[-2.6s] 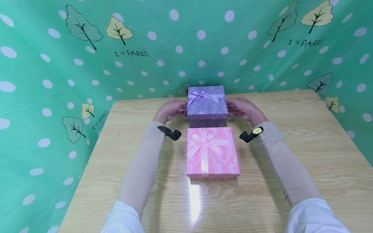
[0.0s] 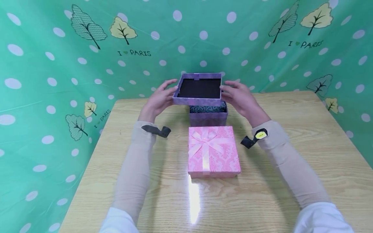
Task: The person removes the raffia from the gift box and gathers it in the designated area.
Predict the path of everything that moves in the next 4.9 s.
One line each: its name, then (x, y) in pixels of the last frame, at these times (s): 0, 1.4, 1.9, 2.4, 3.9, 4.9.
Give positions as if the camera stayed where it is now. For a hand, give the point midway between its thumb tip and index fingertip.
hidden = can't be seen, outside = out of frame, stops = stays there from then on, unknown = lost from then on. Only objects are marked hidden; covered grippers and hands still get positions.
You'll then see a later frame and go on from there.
purple gift box lid: (199, 89) (165, 104) (161, 109) (157, 113) (156, 118) (156, 118)
left hand: (174, 83) (142, 101) (138, 106) (135, 112) (133, 106) (173, 99)
right hand: (221, 83) (180, 97) (175, 104) (169, 112) (161, 100) (189, 86)

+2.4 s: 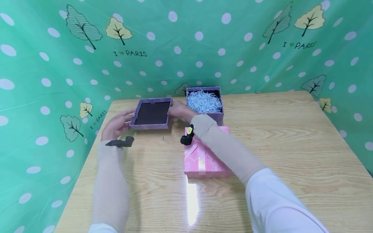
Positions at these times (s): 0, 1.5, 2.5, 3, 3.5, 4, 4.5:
clump of light blue raffia: (204, 102) (204, 102) (204, 102) (204, 102) (204, 102) (195, 100) (193, 100)
left hand: (131, 113) (130, 106) (170, 99) (182, 102) (184, 103) stops
right hand: (165, 112) (157, 101) (185, 87) (196, 89) (198, 95) (195, 100) (193, 102)

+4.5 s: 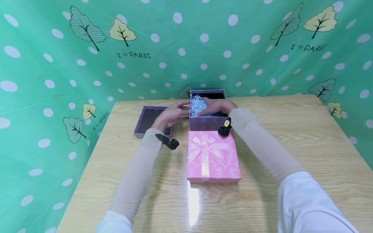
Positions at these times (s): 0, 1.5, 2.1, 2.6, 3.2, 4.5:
clump of light blue raffia: (199, 106) hidden (210, 95) (222, 93) (246, 93) (267, 114)

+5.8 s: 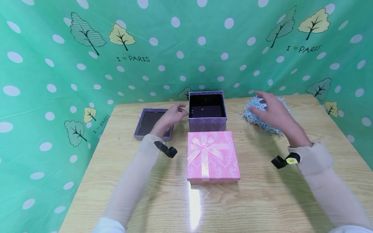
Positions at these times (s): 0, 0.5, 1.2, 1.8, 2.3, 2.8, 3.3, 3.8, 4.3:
pink gift box lid: (213, 156) (213, 156) (213, 156) (213, 156) (213, 156) (213, 156) (213, 155) (212, 147) (204, 128)
left hand: (185, 109) (184, 124) (186, 140) (187, 149) (188, 148) (188, 148) (187, 147) (184, 139) (178, 120)
right hand: (251, 98) (239, 115) (231, 138) (231, 147) (230, 149) (230, 149) (231, 147) (233, 138) (227, 121)

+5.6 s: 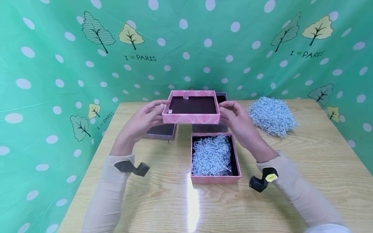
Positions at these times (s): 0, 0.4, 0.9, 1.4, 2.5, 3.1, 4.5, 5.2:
pink gift box lid: (192, 107) (178, 112) (166, 123) (156, 132) (145, 152) (142, 159) stops
left hand: (163, 104) (150, 108) (139, 122) (130, 132) (120, 154) (119, 161) (160, 130) (190, 135)
right hand: (219, 107) (203, 113) (187, 124) (176, 131) (158, 153) (155, 163) (175, 140) (199, 141)

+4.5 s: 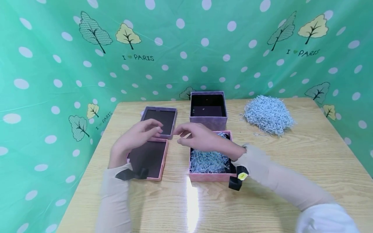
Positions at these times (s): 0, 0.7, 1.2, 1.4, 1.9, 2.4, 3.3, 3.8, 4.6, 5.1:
clump of light blue raffia: (209, 159) (209, 159) (209, 159) (206, 156) (204, 158) (203, 159) (208, 153) (211, 141) (241, 128) (268, 134)
left hand: (158, 129) (188, 134) (191, 137) stops
right hand: (173, 139) (197, 140) (201, 149) (201, 151) (199, 156) (199, 157) (205, 144) (215, 129) (250, 117) (278, 121)

